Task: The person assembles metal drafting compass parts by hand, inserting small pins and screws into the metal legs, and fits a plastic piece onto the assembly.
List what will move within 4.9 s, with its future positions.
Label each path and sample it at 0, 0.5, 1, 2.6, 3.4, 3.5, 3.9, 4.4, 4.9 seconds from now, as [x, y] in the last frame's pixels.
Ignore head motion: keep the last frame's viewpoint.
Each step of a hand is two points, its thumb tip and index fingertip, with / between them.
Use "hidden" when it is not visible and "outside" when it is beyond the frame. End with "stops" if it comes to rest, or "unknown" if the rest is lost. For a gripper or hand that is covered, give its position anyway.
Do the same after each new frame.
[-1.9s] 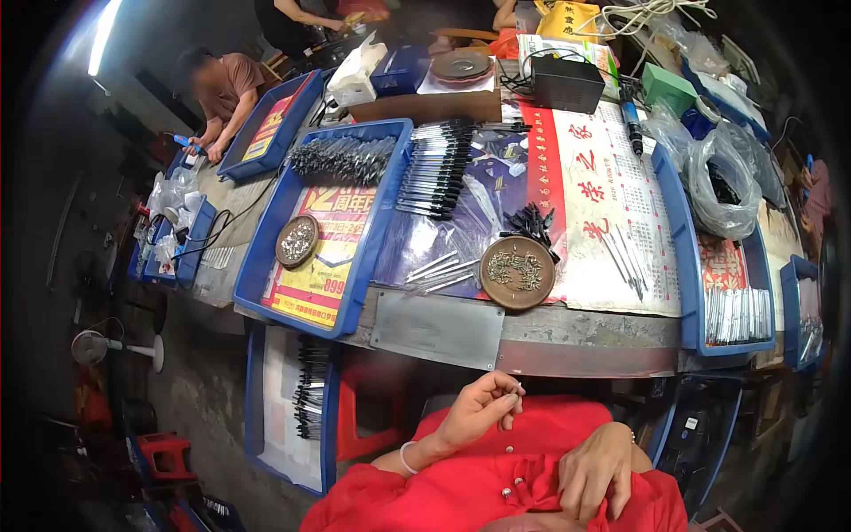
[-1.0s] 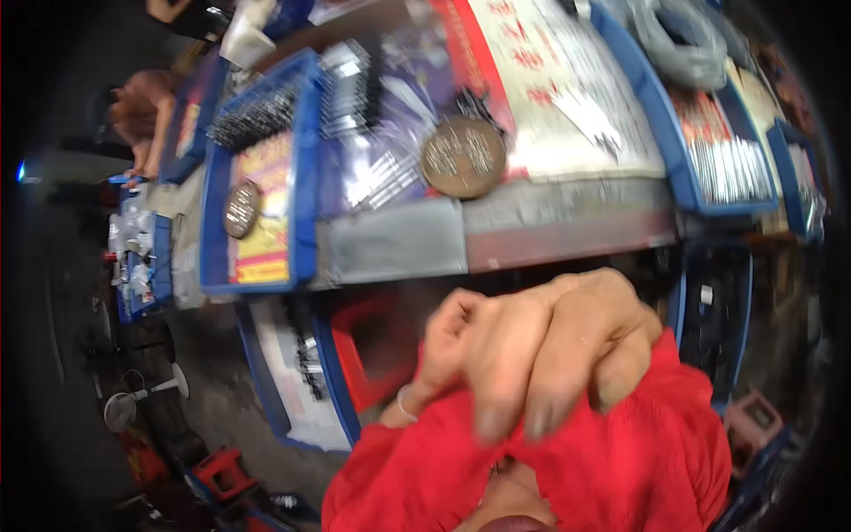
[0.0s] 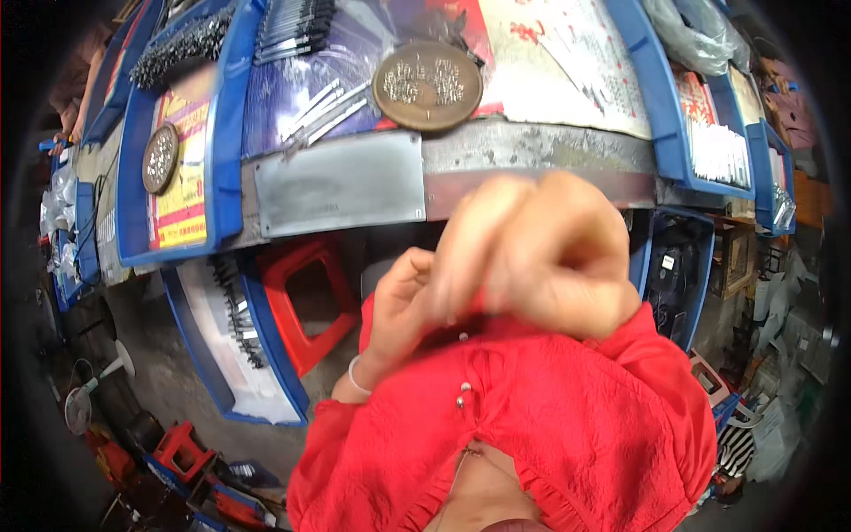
silver metal compass leg: [444, 271] [442, 259] [412, 238] [453, 245] [445, 237] [453, 237] [429, 240] [435, 247] [440, 261]
left hand: [439, 280]/[445, 272] [442, 264]/[445, 260] [410, 246]/[419, 238] [451, 256]/[458, 249] [443, 244]/[450, 239] [450, 246]/[457, 241] [428, 247]/[433, 241] [437, 256]/[441, 254] [436, 272]/[442, 266]
right hand: [533, 292]/[511, 294] [562, 70]/[561, 64] [501, 287]/[492, 272] [458, 288]/[466, 283] [462, 293]/[471, 282] [462, 292]/[471, 281] [470, 275]/[480, 265] [562, 88]/[562, 76] [536, 54]/[532, 44]

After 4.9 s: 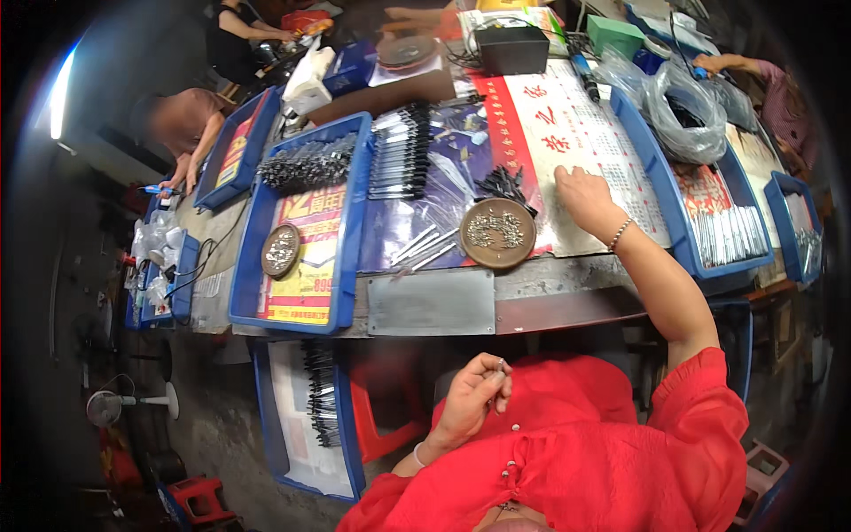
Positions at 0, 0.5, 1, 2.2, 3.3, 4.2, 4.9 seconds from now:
silver metal compass leg: [501, 366] [513, 349] [497, 343] [513, 363] [517, 368] stops
silver metal compass leg with needle tip: hidden hidden [523, 346] [529, 374] [536, 378] stops
left hand: [498, 374]/[503, 370] [522, 353]/[535, 348] [509, 341]/[515, 347] [531, 368]/[533, 371] [536, 373]/[539, 374] stops
right hand: [573, 192]/[570, 184] [563, 335]/[555, 322] [539, 382]/[536, 374] [535, 351]/[531, 353] [540, 348]/[535, 352] stops

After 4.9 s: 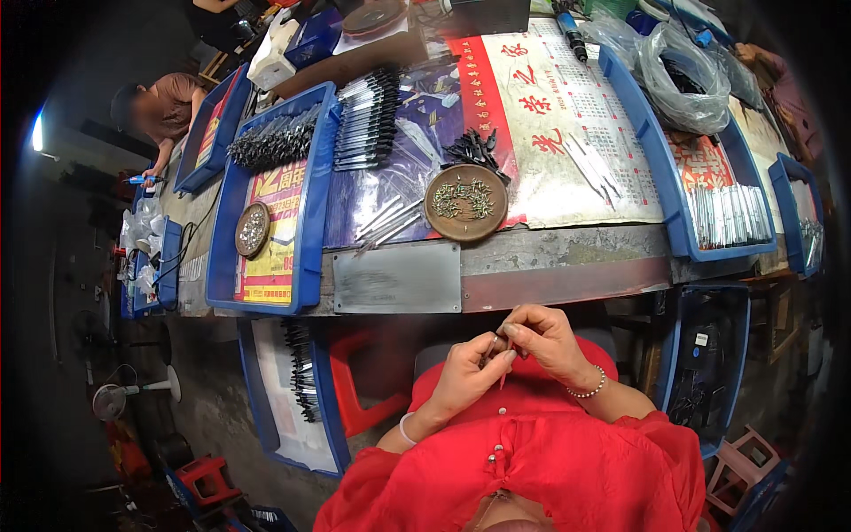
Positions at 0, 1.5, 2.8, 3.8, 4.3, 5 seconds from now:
silver metal compass leg: [489, 350] [494, 345] [492, 347] [488, 350] [485, 354] [496, 369]
left hand: [509, 356]/[509, 357] [514, 352]/[511, 356] [511, 355]/[514, 352] [508, 354]/[508, 353] [503, 360]/[510, 358] [521, 379]/[520, 373]
right hand: [512, 329]/[505, 334] [515, 327]/[510, 333] [515, 329]/[510, 335] [508, 335]/[504, 334] [503, 338]/[497, 341] [519, 353]/[508, 357]

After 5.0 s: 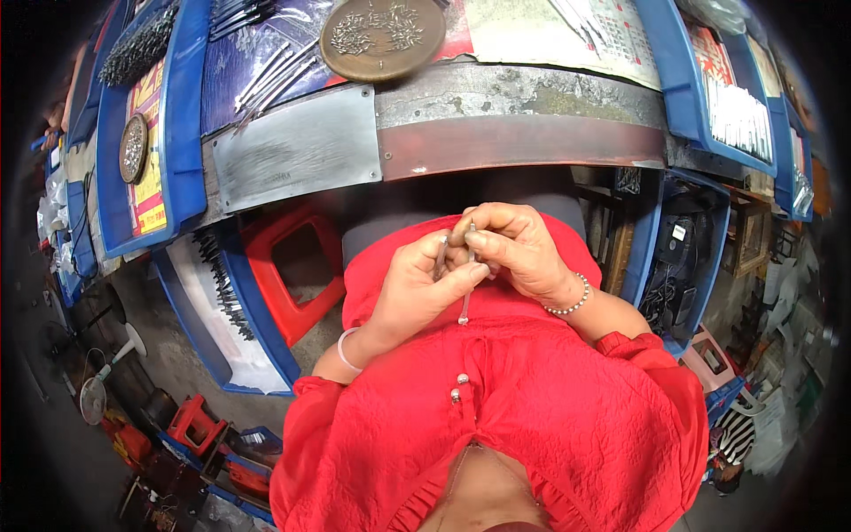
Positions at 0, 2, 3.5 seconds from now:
silver metal compass leg: [441, 255] [424, 228] [437, 151]
silver metal compass leg with needle tip: [469, 266] [447, 226] [507, 182]
left hand: [478, 269]/[476, 260] [450, 230]/[448, 246] [435, 164]/[452, 153]
right hand: [473, 235]/[457, 240] [468, 291]/[448, 273] [507, 171]/[483, 170]

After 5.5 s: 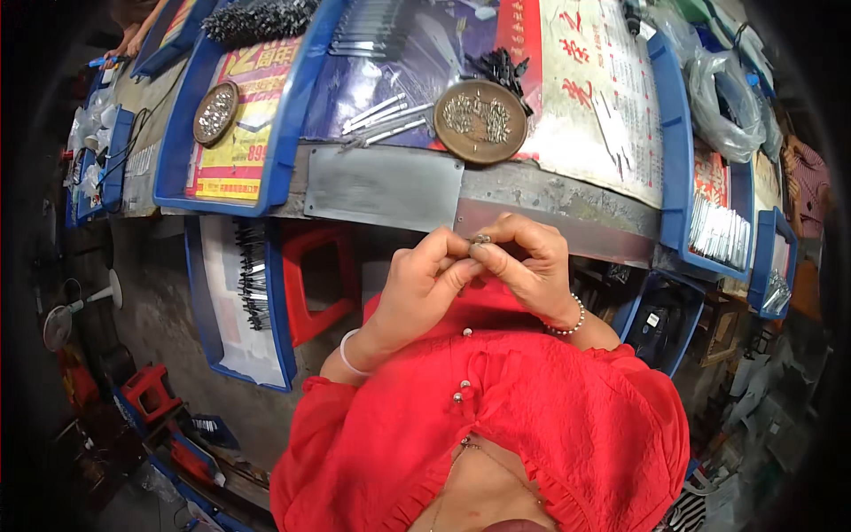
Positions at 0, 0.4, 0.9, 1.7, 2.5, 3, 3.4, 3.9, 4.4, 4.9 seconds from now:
silver metal compass leg: [469, 263] [483, 295] [479, 311] [471, 279] [487, 279] [491, 274] [484, 268] [498, 264] [490, 278] [502, 270]
silver metal compass leg with needle tip: [480, 253] [491, 276] [484, 305] [474, 274] [492, 275] [496, 271] [489, 265] [503, 260] [495, 275] [506, 266]
left hand: [473, 262]/[465, 262] [490, 276]/[481, 278] [490, 285]/[480, 289] [472, 256]/[480, 256] [502, 256]/[496, 257] [505, 255]/[503, 256] [501, 255]/[501, 246] [508, 254]/[511, 249] [497, 263]/[500, 257] [509, 245]/[507, 248]
right hand: [480, 249]/[476, 243] [495, 265]/[494, 259] [490, 265]/[491, 267] [469, 224]/[475, 236] [507, 227]/[510, 232] [513, 239]/[515, 235] [504, 231]/[509, 231] [512, 226]/[518, 228] [503, 238]/[505, 240] [510, 214]/[512, 222]

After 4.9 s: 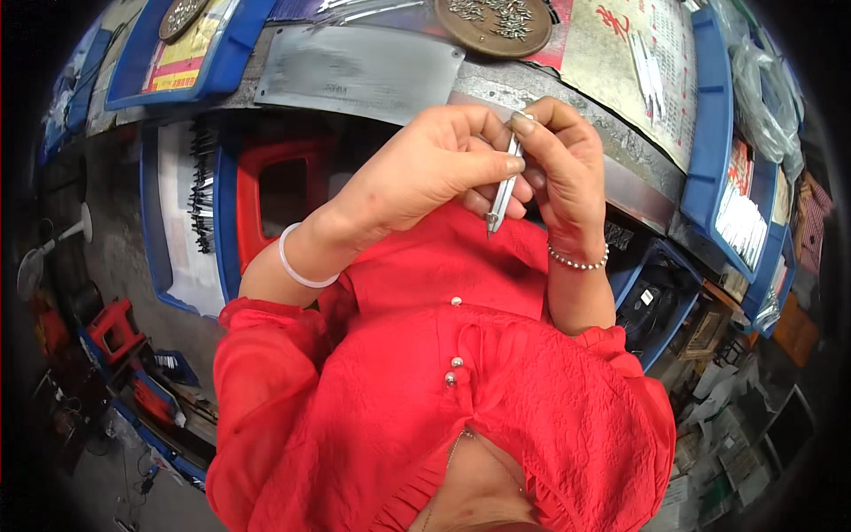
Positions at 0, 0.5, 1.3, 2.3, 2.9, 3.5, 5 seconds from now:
silver metal compass leg: [501, 190] [498, 162] [486, 181] [476, 209] [471, 185] [474, 170] [459, 177]
silver metal compass leg with needle tip: [508, 186] [504, 158] [493, 179] [483, 206] [477, 181] [479, 167] [463, 174]
left hand: [518, 156]/[512, 161] [511, 135]/[510, 138] [508, 153]/[504, 158] [496, 179]/[499, 170] [494, 148]/[500, 141] [489, 147]/[494, 145] [476, 151]/[478, 153]
right hand: [523, 118]/[522, 131] [516, 97]/[516, 114] [507, 127]/[510, 131] [505, 153]/[505, 149] [502, 118]/[500, 121] [494, 123]/[498, 131] [477, 128]/[482, 133]

